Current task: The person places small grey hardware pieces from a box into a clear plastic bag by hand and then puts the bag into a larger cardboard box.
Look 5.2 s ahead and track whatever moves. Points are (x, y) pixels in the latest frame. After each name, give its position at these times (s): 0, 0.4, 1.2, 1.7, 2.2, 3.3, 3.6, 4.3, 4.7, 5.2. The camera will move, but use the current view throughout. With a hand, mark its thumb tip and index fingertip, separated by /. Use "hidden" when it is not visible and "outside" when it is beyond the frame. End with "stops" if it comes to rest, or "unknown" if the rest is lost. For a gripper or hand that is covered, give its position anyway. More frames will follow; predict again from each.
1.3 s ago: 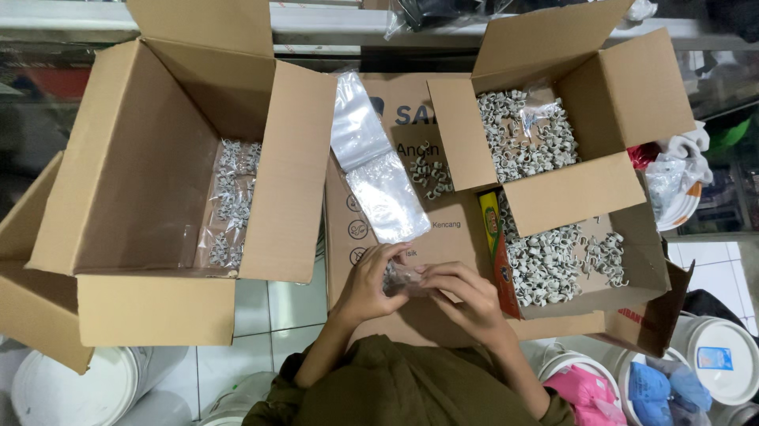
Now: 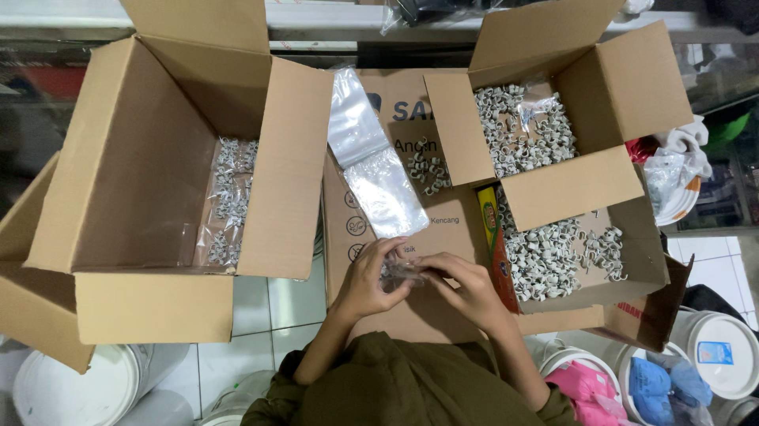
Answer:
small clear plastic bag of grey clips: (397, 272) (382, 267) (369, 277) (384, 266) (391, 251) (401, 261) (407, 256) stops
left hand: (410, 283)/(404, 237) (401, 272)/(392, 229) (354, 260)/(366, 218) (386, 284)/(382, 231) (393, 263)/(379, 217) (407, 262)/(406, 242) (397, 252)/(403, 237) (386, 245)/(401, 234) (383, 249)/(400, 240) (398, 266)/(396, 235)
right hand: (428, 279)/(421, 261) (442, 249)/(439, 240) (432, 215)/(433, 206) (408, 273)/(400, 253) (406, 255)/(411, 246) (414, 247)/(411, 235) (420, 242)/(413, 235) (421, 249)/(415, 238) (431, 254)/(427, 259) (422, 260)/(417, 241)

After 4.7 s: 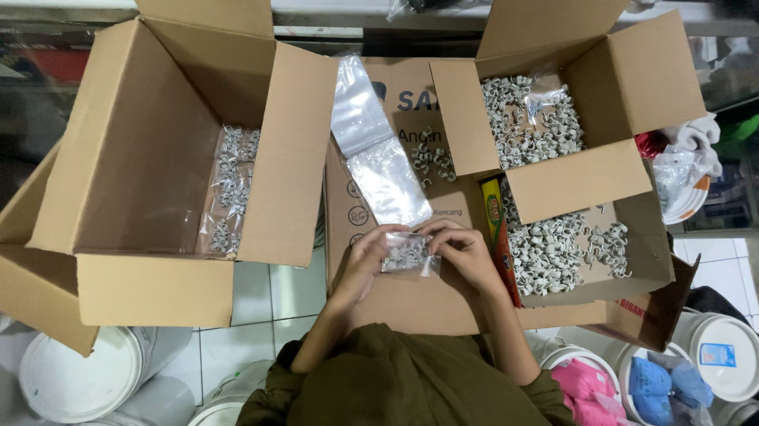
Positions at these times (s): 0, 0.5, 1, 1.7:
small clear plastic bag of grey clips: (407, 253) (412, 253) (404, 265) (386, 237)
left hand: (387, 241)/(405, 232) (402, 258)/(401, 228) (397, 286)/(387, 270) (319, 340)/(317, 338)
right hand: (435, 247)/(432, 253) (426, 253)/(421, 234) (443, 275)/(452, 248) (407, 220)/(394, 209)

